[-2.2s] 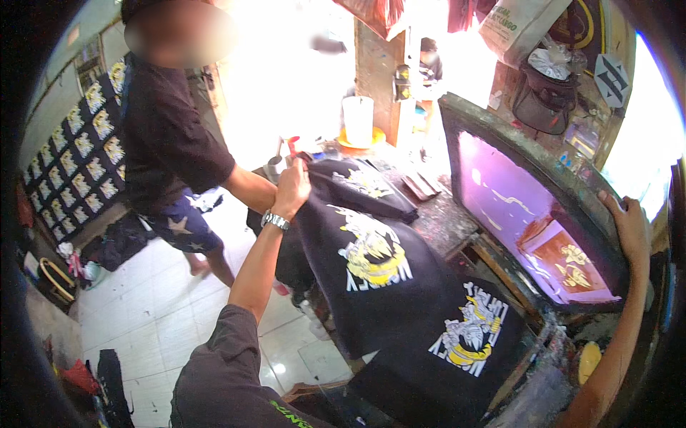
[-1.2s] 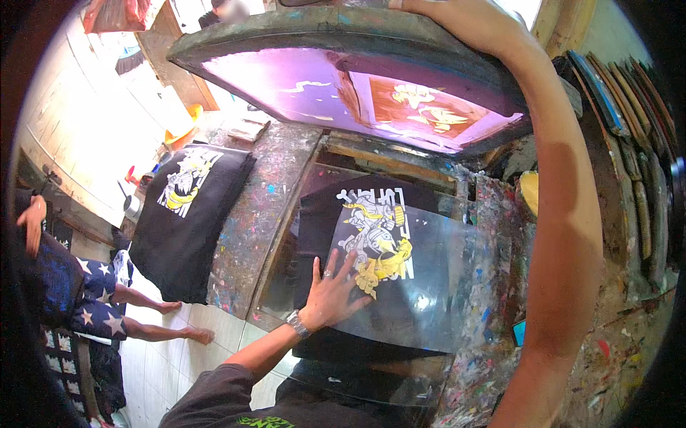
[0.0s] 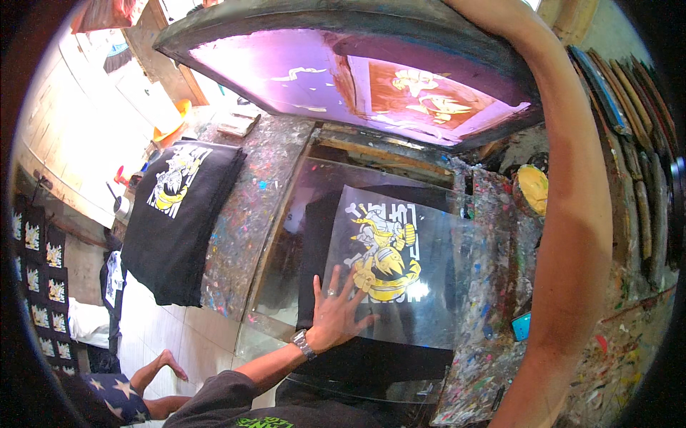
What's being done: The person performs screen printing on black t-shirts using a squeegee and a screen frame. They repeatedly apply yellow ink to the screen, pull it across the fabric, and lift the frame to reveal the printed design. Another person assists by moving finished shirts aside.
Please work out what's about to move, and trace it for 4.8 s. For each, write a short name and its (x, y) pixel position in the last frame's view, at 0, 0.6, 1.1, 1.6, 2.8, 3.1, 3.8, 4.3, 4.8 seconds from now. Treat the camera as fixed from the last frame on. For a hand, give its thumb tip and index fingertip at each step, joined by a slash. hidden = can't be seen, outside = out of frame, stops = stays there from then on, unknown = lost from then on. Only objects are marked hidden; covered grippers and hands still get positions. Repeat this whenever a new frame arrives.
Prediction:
wooden screen frame with purple mesh: (359, 77) (358, 78) (374, 80) (363, 79) (326, 227) stops
wooden squeegee: hidden hidden hidden hidden (378, 286) (376, 263) (371, 255) (391, 203) (372, 295)
clear plastic film with yellow design: (399, 267) (396, 268) (481, 268) stops
black printed t-shirt: (375, 284) (375, 286) (379, 292) (375, 291) (363, 357) stops
left hand: (374, 318)/(367, 283) (375, 320)/(366, 288) (321, 313)/(323, 277) (326, 311)/(326, 279) (248, 357)/(229, 315) unknown
right hand: outside/(448, 5) outside outside outside (364, 297)/(378, 285) (369, 263)/(382, 255) (389, 263)/(399, 251) (409, 218)/(426, 208) (395, 304)/(413, 292)

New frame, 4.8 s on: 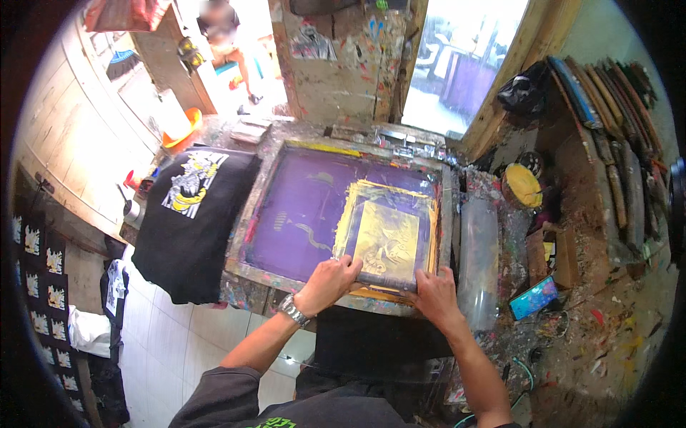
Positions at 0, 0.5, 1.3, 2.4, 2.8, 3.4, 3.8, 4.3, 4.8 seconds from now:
wooden screen frame with purple mesh: (343, 221) (346, 218) (366, 109) (403, 74) (367, 69) (363, 69) (374, 78) stops
wooden squeegee: (384, 282) (379, 282) (420, 56) (413, 17) (411, 7) (405, 5) (419, 10) (426, 13) (427, 15)
black printed t-shirt: (381, 340) (381, 340) (386, 276) (232, 215) (211, 229) stops
left hand: (362, 287)/(352, 267) (316, 292)/(299, 273) (340, 195)/(340, 188) (161, 251)/(151, 244) (306, 254)/(303, 235) (313, 271)/(303, 252) (357, 271)/(341, 244) (422, 82)/(414, 22) (424, 81)/(421, 27)
right hand: (404, 291)/(420, 279) (372, 295)/(394, 284) (431, 65)/(471, 67) (448, 31)/(470, 43) (418, 6)/(445, 16) (416, 6)/(440, 13) (418, 9)/(445, 20) (425, 14)/(458, 32) (427, 17)/(461, 37)

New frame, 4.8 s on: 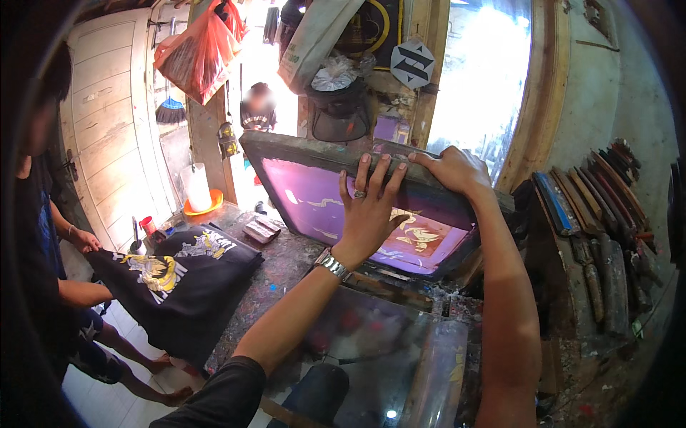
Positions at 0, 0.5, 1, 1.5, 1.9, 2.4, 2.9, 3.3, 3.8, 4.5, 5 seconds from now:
wooden screen frame with purple mesh: (364, 209) (369, 210) (382, 202) (360, 203) (368, 201) (368, 199) (361, 202) (371, 203) (351, 210) (361, 215) (362, 215)
wooden squeegee: (413, 153) (422, 147) hidden hidden hidden hidden hidden hidden (406, 149) (398, 148) hidden
clear plastic film with yellow design: (439, 372) (439, 372) (439, 372) (439, 372) (439, 372) (439, 372) (439, 372) (439, 372) (439, 372) (439, 372) (372, 373)
black printed t-shirt: (209, 246) (209, 246) (189, 275) (181, 280) (180, 285) (181, 279) (179, 285) (186, 281) (292, 322) (338, 359) (341, 362)
black printed t-shirt: hidden hidden hidden hidden (233, 264) (219, 264) (208, 265) (218, 263) hidden hidden hidden
left hand: (404, 215)/(402, 167) (309, 328)/(309, 323) (240, 267)/(240, 257) (241, 260)/(239, 254) (201, 238)/(202, 243) (246, 253)/(246, 240) (206, 233)/(211, 235) (220, 237)/(230, 238) (372, 336)/(372, 329) outside/(405, 399) (340, 379)/(350, 356)
right hand: (410, 156)/(443, 172) (451, 149)/(476, 155) (462, 148)/(477, 158) (444, 146)/(457, 160) (461, 147)/(473, 153) (453, 145)/(464, 158) (446, 147)/(464, 156) (449, 147)/(468, 157) (440, 159)/(425, 150) (409, 161)/(432, 177) (416, 155)/(432, 161)

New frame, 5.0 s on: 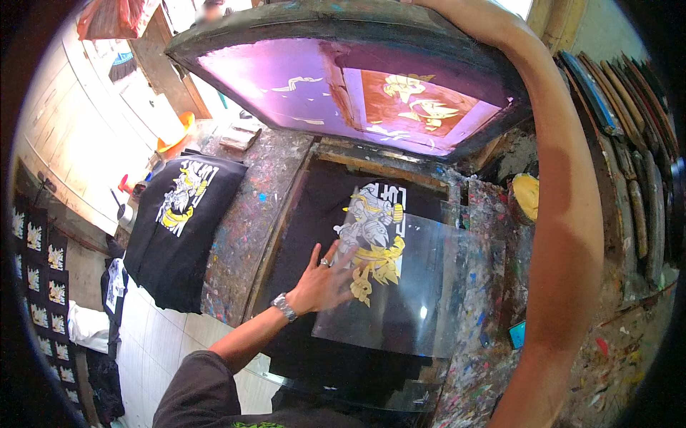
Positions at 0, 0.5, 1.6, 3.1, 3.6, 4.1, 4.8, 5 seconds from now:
wooden screen frame with purple mesh: (348, 86) (341, 91) (349, 89) (352, 95) (300, 193) (326, 241) stops
wooden squeegee: hidden hidden hidden hidden hidden (368, 304) (394, 224) (374, 243)
clear plastic film with yellow design: (391, 284) (487, 282) stops
black printed t-shirt: (354, 278) (355, 298) (364, 302) (362, 312) (353, 373) stops
left hand: (356, 291)/(364, 262) (345, 261)/(351, 232) (364, 333)/(363, 301) (313, 315)/(319, 281) (263, 242)/(255, 205) (296, 322)/(285, 304) stops
right hand: outside/(434, 12) (408, 1)/(441, 13) outside (405, 8)/(439, 10) (381, 220)/(431, 199) (366, 310)/(373, 296) (387, 230)/(390, 226) (369, 260)/(386, 245)

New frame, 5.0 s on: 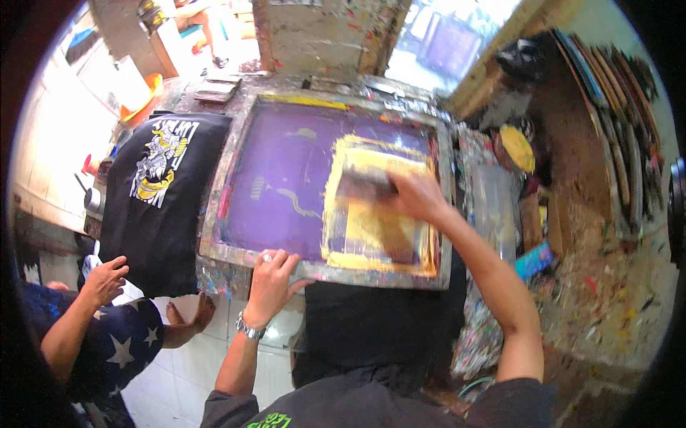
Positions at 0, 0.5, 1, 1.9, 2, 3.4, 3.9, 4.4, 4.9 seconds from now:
wooden screen frame with purple mesh: (330, 187) (330, 187) (330, 187) (330, 187) (330, 187) (361, 39) (392, 34) (368, 45) (363, 35)
wooden squeegee: (384, 187) (404, 138) (404, 217) (389, 254) (390, 252) outside outside outside outside
clear plastic film with yellow design: (493, 214) (493, 214) (493, 214) (493, 214) (493, 214) (493, 214) (493, 214) (461, 227) (413, 224)
black printed t-shirt: (381, 326) (381, 326) (381, 326) (381, 326) (381, 326) (393, 237) (156, 210) hidden hidden
left hand: (310, 281)/(298, 260) (310, 283)/(299, 259) (313, 281)/(302, 259) (310, 280)/(298, 260) (310, 275)/(297, 254) (296, 102)/(292, 98) (207, 166)/(189, 146) (399, 269)/(393, 242) (376, 257)/(363, 227)
right hand: (381, 205)/(395, 189) (392, 147)/(409, 133) (396, 209)/(425, 209) (379, 258)/(392, 247) (373, 265)/(390, 249) outside/(485, 7) outside/(497, 8) outside/(486, 11) outside

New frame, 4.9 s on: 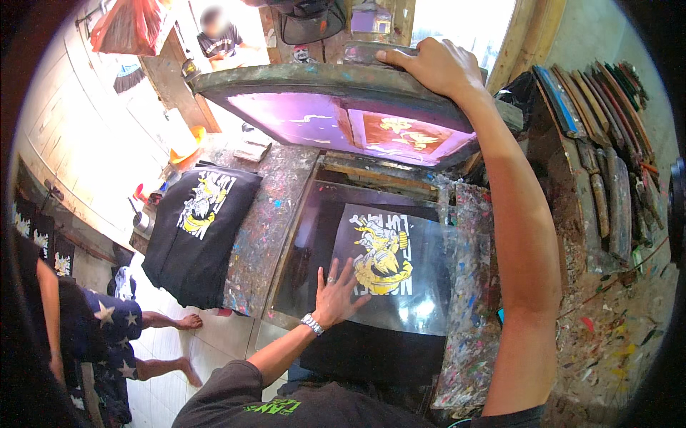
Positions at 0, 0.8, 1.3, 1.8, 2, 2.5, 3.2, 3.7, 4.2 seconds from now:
wooden screen frame with purple mesh: (348, 118) (348, 120) (350, 116) (351, 114) (344, 121) (351, 118) (331, 233) stops
wooden squeegee: (388, 53) (378, 55) (377, 51) hidden hidden hidden (367, 292) (380, 277) (372, 290)
black printed t-shirt: (377, 294) (376, 296) (375, 299) (375, 297) (365, 304) (373, 301) (362, 353) stops
left hand: (369, 298)/(360, 272) (372, 347)/(374, 316) (380, 349)/(379, 315) (348, 323)/(344, 292) (328, 310)/(331, 280) (327, 308)/(328, 280) (297, 300)/(293, 284) (309, 307)/(301, 293) (311, 308)/(303, 294)
right hand: (376, 58)/(419, 66) (383, 53)/(428, 59) (384, 51)/(429, 57) (384, 49)/(429, 59) (391, 44)/(432, 53) (386, 46)/(426, 57) (359, 302)/(373, 289) (368, 287)/(375, 273) (365, 287)/(373, 278)

